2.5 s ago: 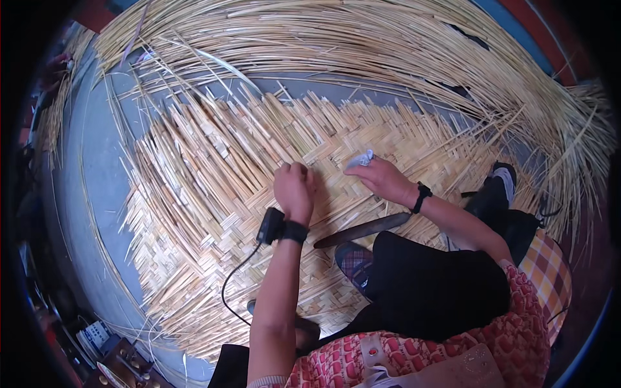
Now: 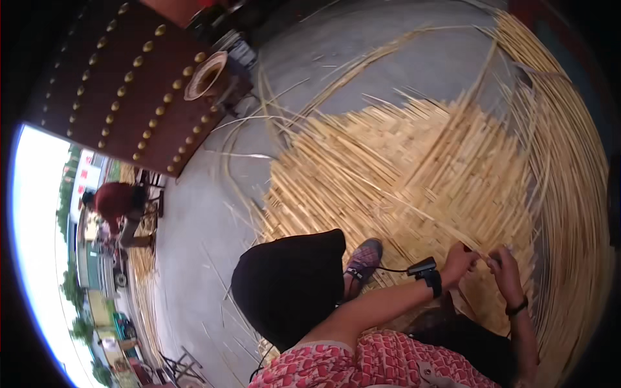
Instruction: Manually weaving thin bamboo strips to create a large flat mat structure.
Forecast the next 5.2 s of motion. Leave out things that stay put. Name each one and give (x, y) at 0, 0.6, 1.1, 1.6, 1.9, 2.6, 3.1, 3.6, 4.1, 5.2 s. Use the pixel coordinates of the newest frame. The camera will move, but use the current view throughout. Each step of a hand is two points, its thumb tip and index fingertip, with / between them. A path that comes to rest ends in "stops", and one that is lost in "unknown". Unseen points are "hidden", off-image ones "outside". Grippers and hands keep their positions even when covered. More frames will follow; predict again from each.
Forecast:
short flat bamboo strip: (456, 235) (520, 310) (532, 267) (480, 210) (491, 255) (489, 209) (495, 254) (501, 239) (499, 238) (510, 272)
left hand: (474, 249)/(472, 245) (484, 216)/(481, 212) (487, 220)/(489, 217) (459, 182)/(458, 167) (454, 217)/(450, 204) (496, 216)/(494, 226) (472, 248)/(486, 235) (508, 245)/(503, 251) (507, 246)/(504, 251) (522, 250)/(523, 244)
right hand: (489, 259)/(489, 258) (522, 307)/(519, 303) (511, 279)/(507, 275) (495, 251)/(495, 249) (511, 278)/(514, 273) (495, 240)/(495, 245) (509, 271)/(511, 264) (520, 260)/(521, 257) (521, 251)/(526, 250) (514, 267)/(518, 265)

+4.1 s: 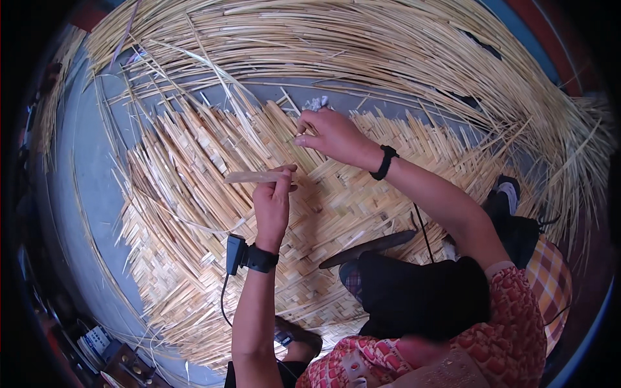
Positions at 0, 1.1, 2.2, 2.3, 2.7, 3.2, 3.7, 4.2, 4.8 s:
short flat bamboo strip: (272, 177) (327, 163) (327, 163) (327, 163) (327, 164) (312, 165) (315, 163) hidden hidden
left hand: (285, 170)/(294, 168) (307, 124)/(300, 120) (303, 126)/(298, 122) (306, 126)/(301, 123) (331, 178)/(313, 165) (273, 185)/(264, 173) (278, 208)/(276, 184) (347, 164)/(347, 155) (318, 157)/(309, 141)
right hand: (301, 140)/(305, 127) (326, 142)/(327, 132) (321, 149)/(316, 138) (324, 146)/(318, 134) (320, 157)/(315, 147) (346, 134)/(349, 126) (352, 141)/(353, 131) (354, 108)/(353, 103) (333, 127)/(337, 120)

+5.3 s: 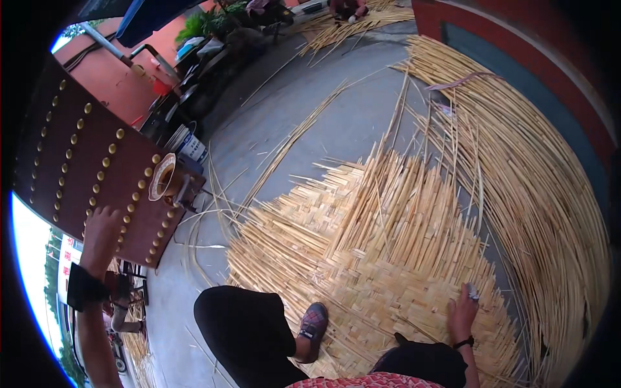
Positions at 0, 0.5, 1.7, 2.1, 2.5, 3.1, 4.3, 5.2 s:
left hand: (114, 228)/(117, 220) (260, 256)/(267, 245) (382, 241)/(384, 231) (390, 249)/(389, 245) (399, 208)/(411, 231) (408, 247)/(415, 241) (367, 244)/(362, 243) (368, 224)/(372, 220)
right hand: (455, 302)/(466, 286) (471, 322)/(478, 308) (418, 265)/(421, 265) (406, 270)/(412, 269) (414, 270)/(419, 271) (420, 267)/(425, 268) (376, 251)/(380, 252) (378, 240)/(381, 237)

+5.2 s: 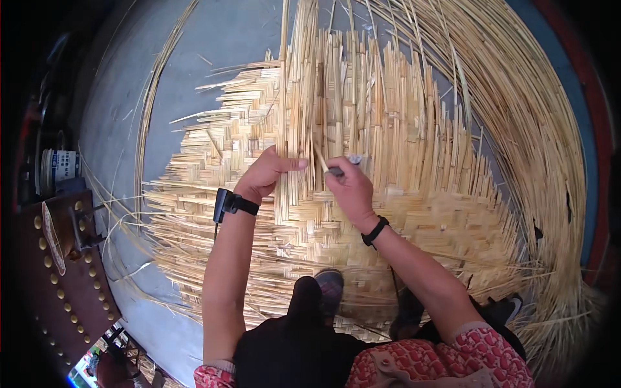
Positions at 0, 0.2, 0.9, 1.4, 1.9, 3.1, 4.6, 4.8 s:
long flat bamboo strip: hidden hidden hidden hidden hidden (351, 265) (458, 140) (463, 142)
left hand: (309, 161)/(308, 147) (292, 140)/(306, 146) (265, 178)/(267, 168) (266, 177)/(267, 167) (264, 179)/(263, 173) (293, 253)/(296, 238) (342, 185)/(328, 173) (358, 154)/(354, 145)
right hand: (330, 174)/(331, 167) (323, 177)/(320, 172) (308, 137)/(306, 135) (305, 138)/(314, 134) (314, 138)/(322, 130) (360, 266)/(357, 261) (449, 221)/(447, 213) (448, 225)/(446, 217)

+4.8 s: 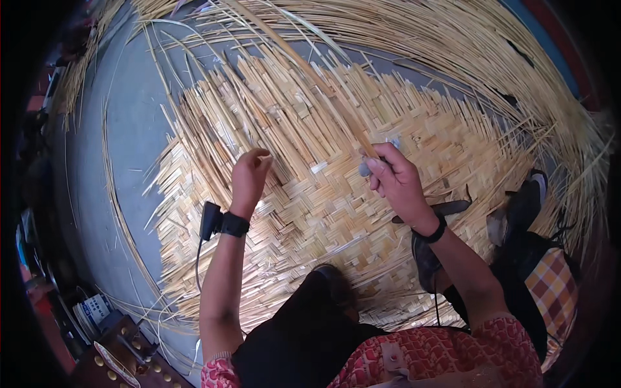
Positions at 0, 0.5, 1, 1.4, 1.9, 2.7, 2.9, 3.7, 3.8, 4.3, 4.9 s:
long flat bamboo strip: (320, 85) (313, 96) (300, 86) (297, 91) (279, 182) (268, 210) (261, 152) (279, 181) (279, 181) (282, 182) (295, 173)
left hand: (271, 162)/(264, 157) (275, 138)/(271, 139) (277, 159)/(279, 157) (275, 151)/(269, 142) (241, 198)/(239, 193) (196, 182)/(221, 179) (203, 180)/(231, 177) (217, 228)/(216, 225) (216, 229)/(213, 225) (214, 228)/(210, 226) (200, 260)/(187, 259)
right hand: (369, 165)/(363, 158) (354, 171)/(347, 165) (319, 137)/(316, 135) (308, 149)/(308, 145) (323, 159)/(322, 153) (271, 206)/(269, 201) (272, 190)/(273, 185) (348, 148)/(345, 137) (351, 147)/(348, 136) (334, 150)/(335, 144) (343, 142)/(364, 138)

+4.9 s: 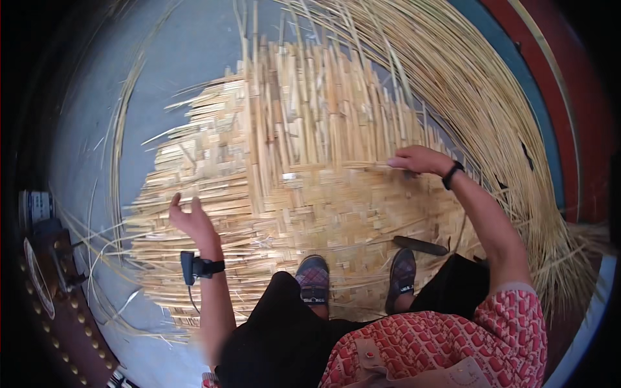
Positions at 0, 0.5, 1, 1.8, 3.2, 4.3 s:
dark long-bladed knife: (421, 245) hidden hidden (427, 237) (446, 208) hidden
long flat bamboo strip: (335, 166) (401, 161) (414, 165) (436, 171) (418, 169) hidden
left hand: (209, 191)/(195, 182) (270, 219)/(273, 213) (227, 209)/(229, 198) (408, 151)/(405, 147) (411, 172)/(407, 161) (405, 143)/(401, 139)
right hand: (399, 163)/(410, 170) (553, 168)/(549, 166) (462, 180)/(456, 161) (428, 257)/(425, 239) (449, 233)/(444, 218) (429, 177)/(421, 175)

